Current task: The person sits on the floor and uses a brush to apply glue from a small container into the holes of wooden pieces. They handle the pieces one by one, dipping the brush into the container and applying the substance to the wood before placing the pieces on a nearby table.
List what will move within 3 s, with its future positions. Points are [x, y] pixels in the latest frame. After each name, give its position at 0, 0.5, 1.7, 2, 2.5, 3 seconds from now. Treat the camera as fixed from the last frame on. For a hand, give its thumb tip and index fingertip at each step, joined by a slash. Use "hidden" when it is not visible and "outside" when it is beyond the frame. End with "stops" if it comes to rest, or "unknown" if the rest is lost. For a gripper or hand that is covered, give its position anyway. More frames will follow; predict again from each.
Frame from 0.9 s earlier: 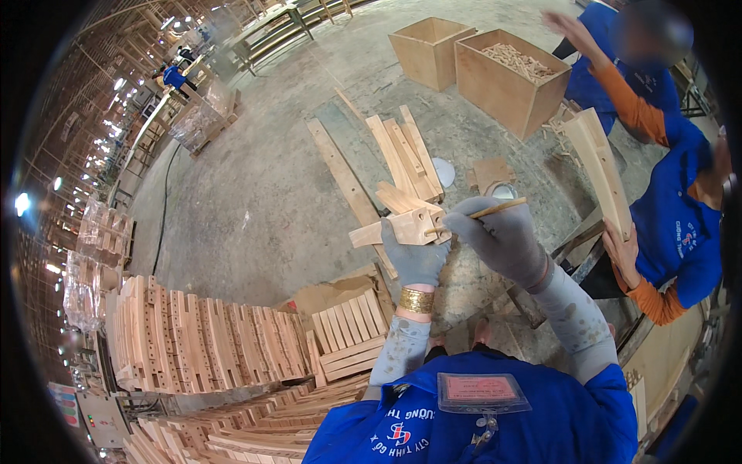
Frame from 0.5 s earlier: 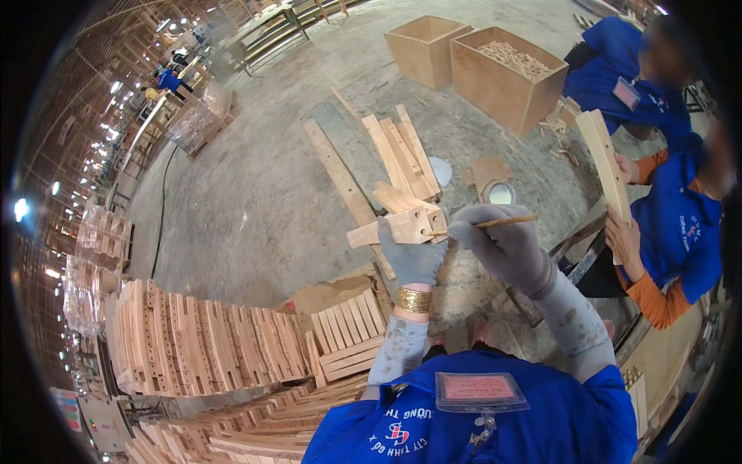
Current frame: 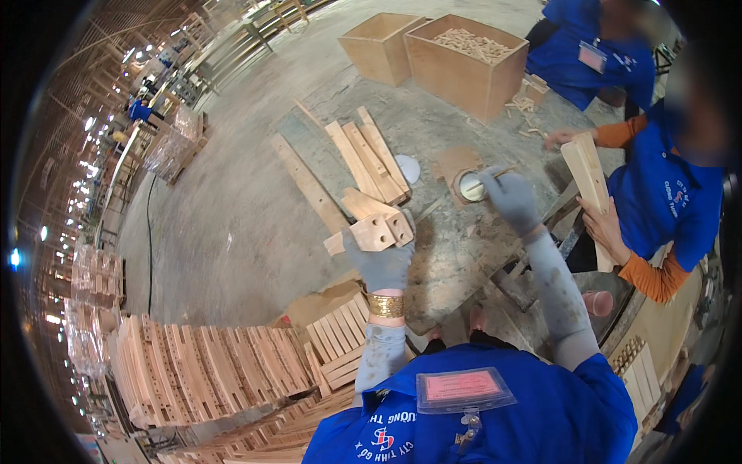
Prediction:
thin wooden glue brush: [489, 179] [492, 192] [463, 220] [474, 224] [456, 241] [461, 248]
right hand: [488, 181]/[486, 180] [491, 195]/[489, 190] [450, 220]/[450, 219] [462, 221]/[460, 224] [436, 242]/[439, 236] [440, 246]/[445, 241]

